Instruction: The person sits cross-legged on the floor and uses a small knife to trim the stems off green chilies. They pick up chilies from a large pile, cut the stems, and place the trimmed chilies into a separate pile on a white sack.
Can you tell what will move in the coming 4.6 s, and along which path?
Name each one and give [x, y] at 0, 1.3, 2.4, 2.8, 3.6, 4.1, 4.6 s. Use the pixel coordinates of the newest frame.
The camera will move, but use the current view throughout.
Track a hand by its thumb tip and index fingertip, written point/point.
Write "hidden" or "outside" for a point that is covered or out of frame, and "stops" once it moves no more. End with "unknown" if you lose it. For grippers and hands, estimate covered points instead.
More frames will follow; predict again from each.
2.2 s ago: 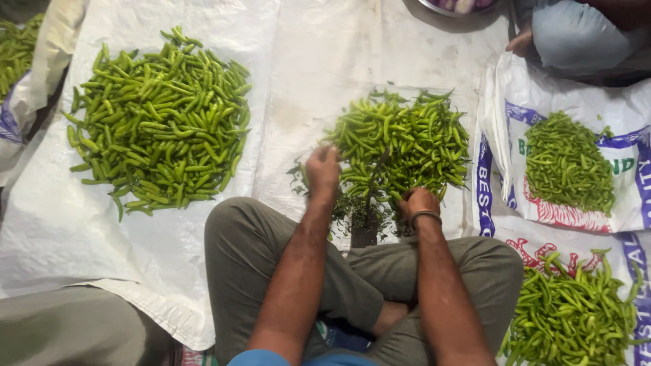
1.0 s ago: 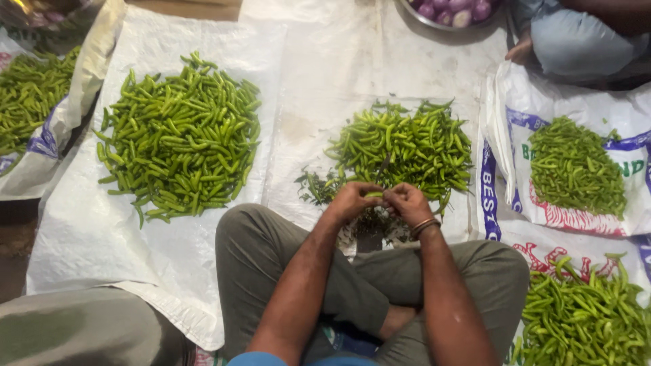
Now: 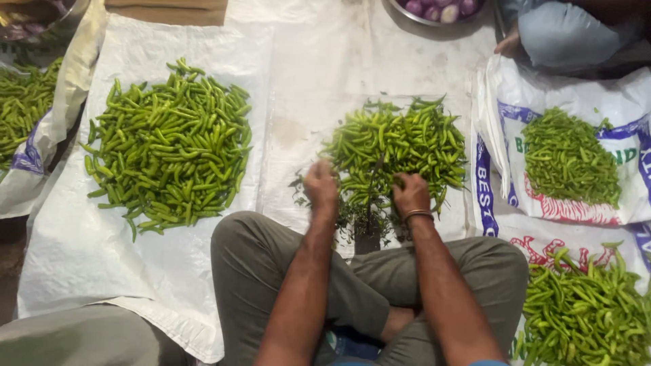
left hand: [322, 161]/[324, 162] [363, 210]/[359, 208] [346, 173]/[347, 178] [316, 158]/[319, 160] [379, 189]/[376, 192] [361, 192]/[353, 186] [369, 197]/[365, 192]
right hand: [397, 189]/[399, 181] [390, 196]/[396, 189] [400, 185]/[402, 184] [383, 196]/[384, 189] [384, 200]/[384, 198] [391, 213]/[387, 204] [386, 200]/[384, 195]

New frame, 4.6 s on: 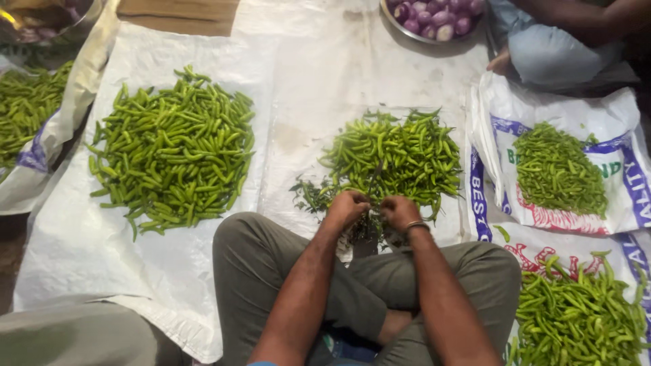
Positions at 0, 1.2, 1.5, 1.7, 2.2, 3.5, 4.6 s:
green chili: hidden [382, 206] [485, 205] hidden hidden hidden hidden
left hand: [370, 205]/[367, 201] [378, 209]/[374, 210] [370, 201]/[365, 202] [364, 205]/[353, 202] [320, 165]/[318, 167] [359, 180]/[362, 177] [381, 208]/[379, 204]
right hand: [386, 210]/[385, 204] [385, 207]/[387, 207] [452, 198]/[450, 193] [454, 198]/[456, 195] [447, 204]/[451, 209] [381, 204]/[374, 203] [392, 206]/[392, 196]

